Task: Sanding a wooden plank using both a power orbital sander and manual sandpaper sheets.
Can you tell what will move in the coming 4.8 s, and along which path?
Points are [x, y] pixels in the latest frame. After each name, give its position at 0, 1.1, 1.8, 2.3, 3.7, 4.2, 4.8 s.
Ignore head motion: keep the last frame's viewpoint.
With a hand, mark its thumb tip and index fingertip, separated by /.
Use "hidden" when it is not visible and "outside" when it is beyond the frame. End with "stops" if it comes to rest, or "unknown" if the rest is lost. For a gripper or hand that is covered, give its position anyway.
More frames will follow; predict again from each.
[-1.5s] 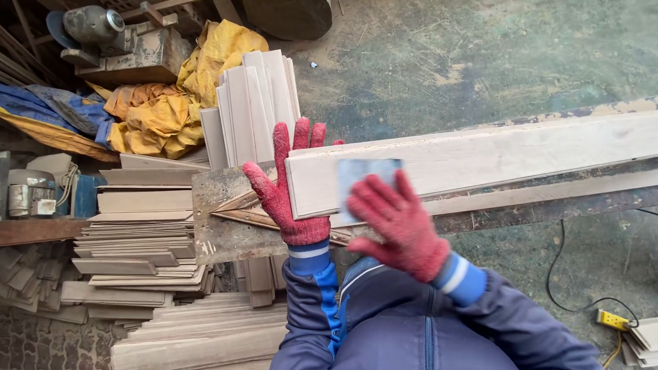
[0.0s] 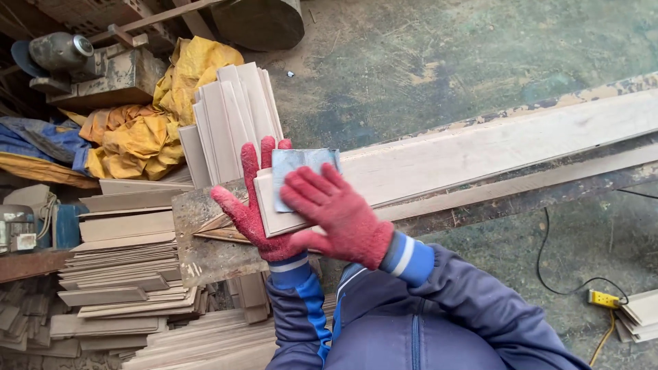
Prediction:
long pale wooden plank: [483, 150] [459, 154] [477, 145] [466, 137] [493, 136] [449, 142] [438, 141]
light blue sandpaper sheet: [305, 177] [364, 165] [328, 193] [333, 176] [366, 175] [460, 130] [584, 96]
left hand: [214, 197]/[247, 151] [214, 197]/[245, 154] [214, 201]/[242, 153] [215, 192]/[237, 148] [240, 183]/[268, 141] [360, 214]/[336, 173] [352, 171]/[354, 168]
right hand: [294, 248]/[289, 186] [337, 233]/[340, 177] [322, 261]/[310, 204] [330, 237]/[323, 175] [350, 234]/[348, 180] [450, 152]/[436, 130] [550, 115]/[555, 94]

